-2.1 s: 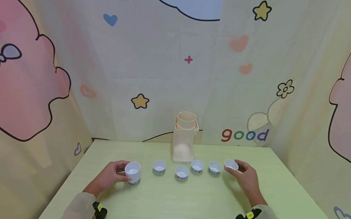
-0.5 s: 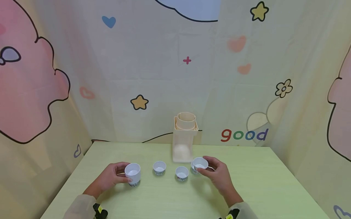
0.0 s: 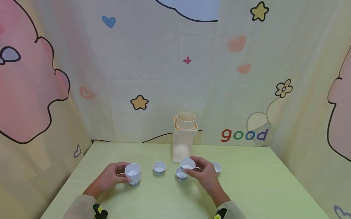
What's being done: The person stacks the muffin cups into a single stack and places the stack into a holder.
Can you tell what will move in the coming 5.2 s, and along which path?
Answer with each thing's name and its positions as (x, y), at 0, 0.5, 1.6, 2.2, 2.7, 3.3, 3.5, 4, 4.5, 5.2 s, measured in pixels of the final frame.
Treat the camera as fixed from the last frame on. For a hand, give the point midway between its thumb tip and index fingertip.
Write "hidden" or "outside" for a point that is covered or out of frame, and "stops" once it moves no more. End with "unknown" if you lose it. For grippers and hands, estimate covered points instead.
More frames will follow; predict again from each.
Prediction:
white muffin cup with blue print: (188, 165) (177, 165) (153, 167) (144, 165) (143, 162) (137, 164) (134, 164) (133, 166) (132, 169) (132, 170)
right hand: (188, 160) (178, 160) (157, 162) (149, 159) (147, 157) (141, 158) (140, 158) (138, 160) (138, 163) (139, 165)

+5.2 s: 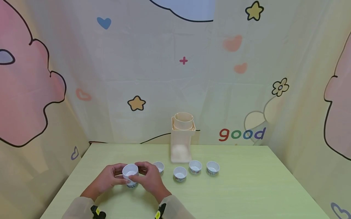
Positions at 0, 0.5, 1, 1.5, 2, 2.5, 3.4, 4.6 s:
right hand: (137, 166) (141, 165) (161, 161) (183, 156) (200, 154) (211, 154) (211, 161) (210, 163)

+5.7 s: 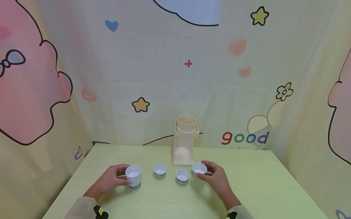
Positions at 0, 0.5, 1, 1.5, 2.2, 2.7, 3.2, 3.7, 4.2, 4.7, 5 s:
white muffin cup with blue print: (200, 170) (187, 168) (174, 168) (161, 168) (146, 165) (136, 164) (133, 168) (134, 171) stops
right hand: (199, 163) (186, 163) (174, 162) (163, 163) (150, 159) (141, 160) (138, 162) (138, 165) (138, 166) (140, 166) (147, 164)

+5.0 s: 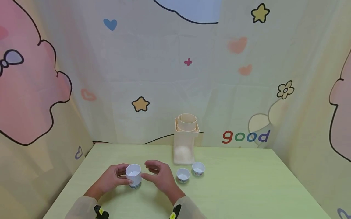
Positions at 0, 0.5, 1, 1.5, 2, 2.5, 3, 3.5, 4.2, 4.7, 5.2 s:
white muffin cup with blue print: (199, 168) (199, 168) (199, 168) (199, 168) (198, 169) (198, 169) (199, 169) (200, 170) (198, 169) (190, 169) (182, 169)
right hand: (147, 164) (174, 163) (197, 158) (200, 160) (198, 163) (198, 163) (198, 163) (199, 164) (197, 164) (190, 163) (182, 164)

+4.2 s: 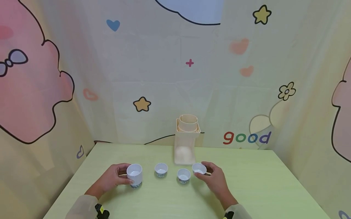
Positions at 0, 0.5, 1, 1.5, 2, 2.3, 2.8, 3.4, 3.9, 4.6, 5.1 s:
white muffin cup with blue print: (199, 170) (191, 169) (183, 170) (172, 168) (162, 167) (153, 166) (144, 164) (134, 164) (134, 165) (134, 169) (135, 170)
right hand: (198, 164) (191, 164) (183, 164) (173, 163) (164, 162) (157, 160) (148, 158) (139, 158) (138, 159) (139, 164) (139, 165)

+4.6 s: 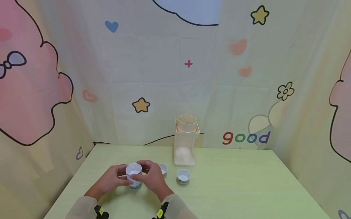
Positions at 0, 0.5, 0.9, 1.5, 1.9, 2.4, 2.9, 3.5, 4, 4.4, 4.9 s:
right hand: (138, 165) (139, 166) (139, 166) (158, 163) (178, 161) (184, 166) (183, 170) (183, 171) (182, 170) (183, 169) (180, 167)

